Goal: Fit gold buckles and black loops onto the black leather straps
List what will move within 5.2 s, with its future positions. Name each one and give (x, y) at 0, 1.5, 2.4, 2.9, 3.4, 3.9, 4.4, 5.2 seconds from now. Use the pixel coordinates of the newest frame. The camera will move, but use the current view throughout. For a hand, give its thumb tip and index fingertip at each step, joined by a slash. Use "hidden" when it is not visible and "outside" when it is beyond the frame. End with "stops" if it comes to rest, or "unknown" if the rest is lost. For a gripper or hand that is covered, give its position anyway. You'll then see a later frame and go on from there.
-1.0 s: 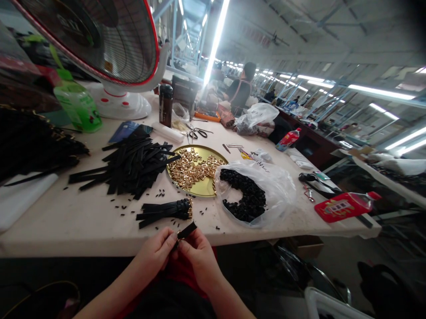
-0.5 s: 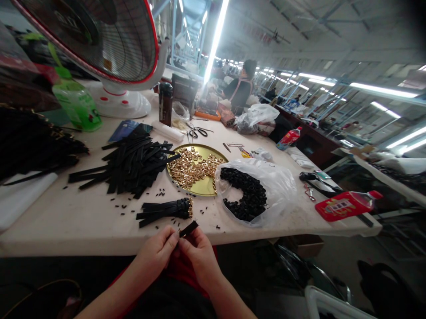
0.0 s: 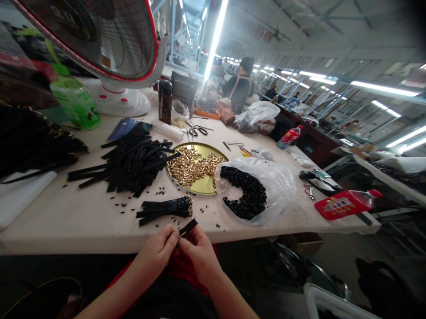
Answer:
black leather strap with gold buckle: (186, 229) (188, 229) (183, 222) (192, 216) (185, 222) (182, 226) (189, 227) (187, 238)
small black loop: hidden hidden hidden (225, 196) (196, 217) (196, 218) (195, 223) (191, 235)
left hand: (180, 232)/(176, 245) (184, 235)/(178, 243) (185, 225)/(187, 224) (195, 217)/(190, 230) (186, 223)/(186, 232) (183, 228)/(184, 236) (187, 232)/(184, 243) (182, 240)/(182, 251)
right hand: (177, 241)/(178, 230) (186, 233)/(184, 227) (234, 200)/(232, 199) (227, 196)/(224, 191) (201, 217)/(195, 217) (199, 221)/(199, 223) (193, 230)/(197, 220) (189, 236)/(190, 234)

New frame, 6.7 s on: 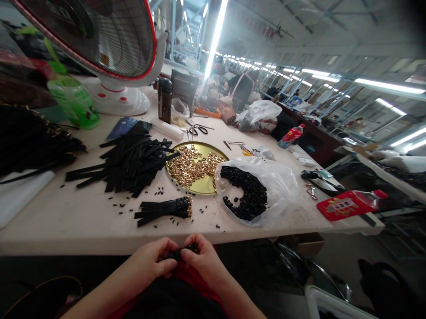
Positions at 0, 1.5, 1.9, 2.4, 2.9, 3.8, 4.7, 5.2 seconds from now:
black leather strap with gold buckle: (178, 253) (181, 257) (179, 258) (178, 270) (180, 272) (185, 275) (190, 270) (184, 272)
left hand: (174, 263)/(179, 257) (178, 263)/(183, 259) (179, 262)/(187, 256) (176, 276)/(184, 270) (175, 278)/(182, 273) (179, 277)/(169, 302) (183, 268)/(174, 286) (182, 280)/(175, 290)
right hand: (182, 253)/(186, 249) (184, 260)/(183, 253) (186, 259)/(188, 256) (184, 271)/(186, 267) (185, 274)/(188, 271) (186, 279)/(185, 278) (189, 275)/(189, 273) (190, 275)/(190, 272)

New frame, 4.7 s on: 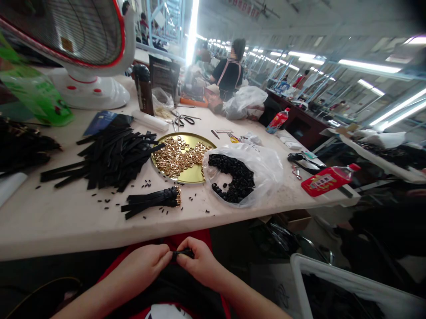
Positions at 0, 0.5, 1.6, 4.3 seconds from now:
black leather strap with gold buckle: (180, 253) (174, 257) (178, 262) hidden
bundle of buckled black straps: (153, 200) (153, 200) (153, 200) (21, 148)
left hand: (173, 252)/(165, 270) (173, 263)/(167, 273) (171, 264)/(170, 271) (26, 153)/(30, 140)
right hand: (179, 258)/(179, 256) (180, 258)/(180, 256) (182, 266)/(179, 263) unknown

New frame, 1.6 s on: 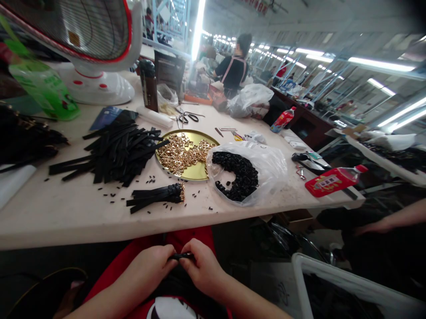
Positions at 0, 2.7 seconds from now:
bundle of buckled black straps: (157, 196) (22, 136)
left hand: (174, 258)/(173, 264) (32, 144)/(37, 132)

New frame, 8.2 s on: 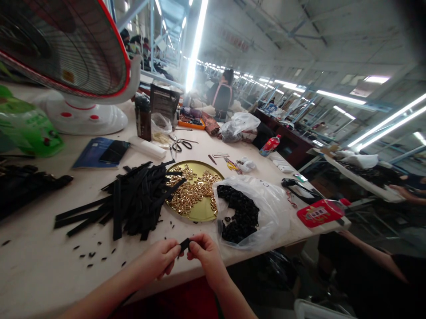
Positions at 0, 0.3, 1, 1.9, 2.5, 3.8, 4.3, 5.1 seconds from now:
black leather strap: (180, 250) (179, 253) (177, 251) (177, 253) (176, 234) (168, 234) (169, 238) (172, 239)
left hand: (184, 246)/(181, 259) (182, 251)/(176, 265) (181, 250)/(183, 260) (180, 255)/(177, 269) (174, 243)/(179, 236) (180, 237)/(176, 244) (182, 241)/(176, 249) (185, 242)/(179, 250)
right hand: (190, 243)/(192, 243) (188, 249)/(190, 247) (191, 245)/(191, 241) (188, 250)/(190, 250) (185, 229)/(184, 228) (184, 239)/(179, 253) (185, 243)/(180, 258) (188, 245)/(182, 260)

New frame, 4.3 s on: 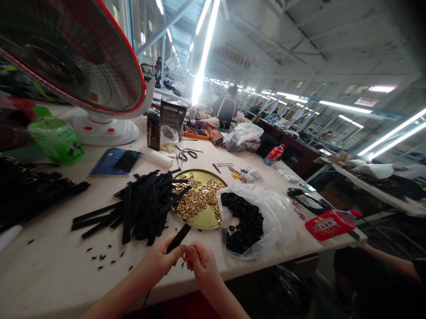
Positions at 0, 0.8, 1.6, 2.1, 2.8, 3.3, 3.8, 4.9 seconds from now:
black leather strap: (176, 242) (178, 244) (181, 243) (184, 249) (177, 244) (176, 243) (176, 247) (181, 250)
gold buckle: (185, 254) (187, 257) hidden hidden hidden (186, 251) (187, 253) (197, 242)
right hand: (190, 248)/(185, 263) (193, 250)/(187, 266) (186, 247)/(179, 254) (183, 251)/(180, 262) (181, 261)/(179, 257) (188, 253)/(190, 247) (188, 255)/(184, 247) (201, 245)/(203, 236)

